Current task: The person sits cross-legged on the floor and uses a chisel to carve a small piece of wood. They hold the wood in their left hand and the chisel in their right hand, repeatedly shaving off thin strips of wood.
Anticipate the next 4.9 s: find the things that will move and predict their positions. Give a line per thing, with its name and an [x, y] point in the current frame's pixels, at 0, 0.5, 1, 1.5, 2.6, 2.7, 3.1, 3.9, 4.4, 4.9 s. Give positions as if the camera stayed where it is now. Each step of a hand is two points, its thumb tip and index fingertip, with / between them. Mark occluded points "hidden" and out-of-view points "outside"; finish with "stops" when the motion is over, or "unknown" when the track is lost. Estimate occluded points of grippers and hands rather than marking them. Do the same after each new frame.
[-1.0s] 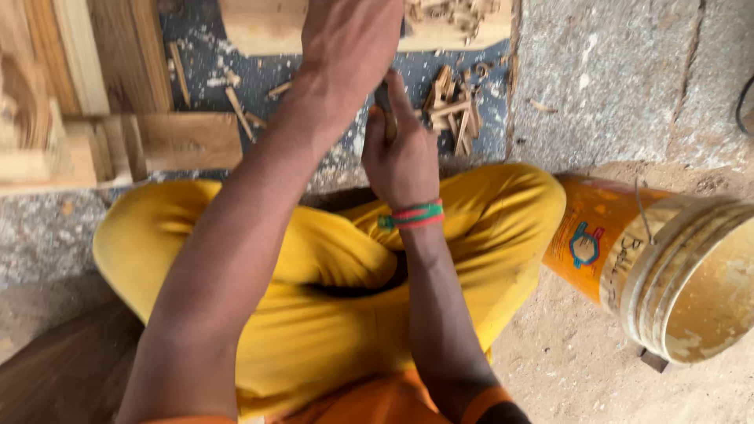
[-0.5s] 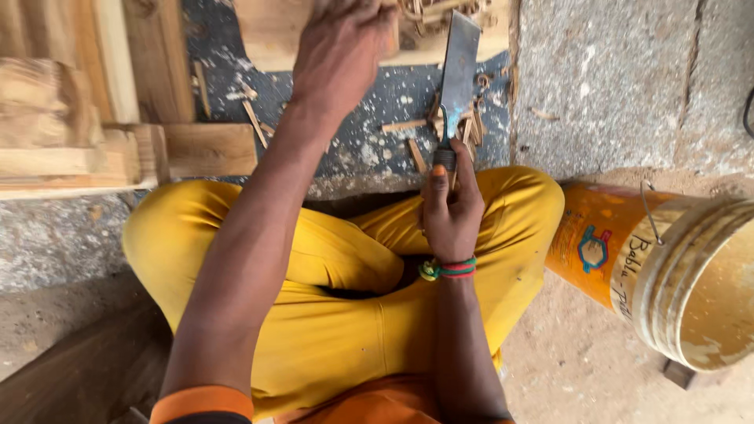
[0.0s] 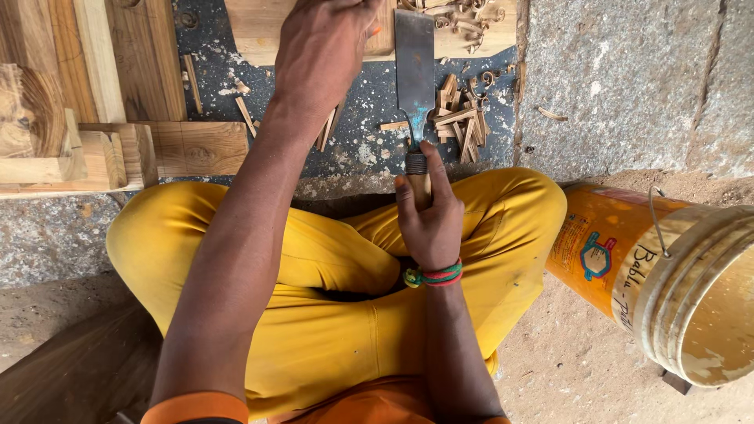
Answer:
wide-bladed chisel with wooden handle: [416, 112] [413, 118] [402, 117] [400, 119] [402, 116] [401, 117] [389, 114] [458, 102] [411, 114] [413, 115]
small thin piece of wood: [384, 26] [383, 17] hidden hidden hidden hidden hidden hidden [384, 10] [381, 17]
left hand: [369, 25]/outside [350, 23]/[367, 2] [356, 22]/[364, 11] [359, 29]/[371, 6] [354, 23]/outside [358, 33]/outside [381, 41]/[377, 12] [366, 15]/[386, 1] [365, 21]/outside [367, 21]/[370, 7]
right hand: [402, 179]/[426, 144] [406, 188]/[423, 153] [397, 190]/[415, 153] [395, 192]/[412, 153] [403, 185]/[414, 152] [398, 182]/[409, 148] [377, 139]/[398, 100] [443, 169]/[455, 141] [407, 181]/[423, 148] [407, 184]/[426, 147]

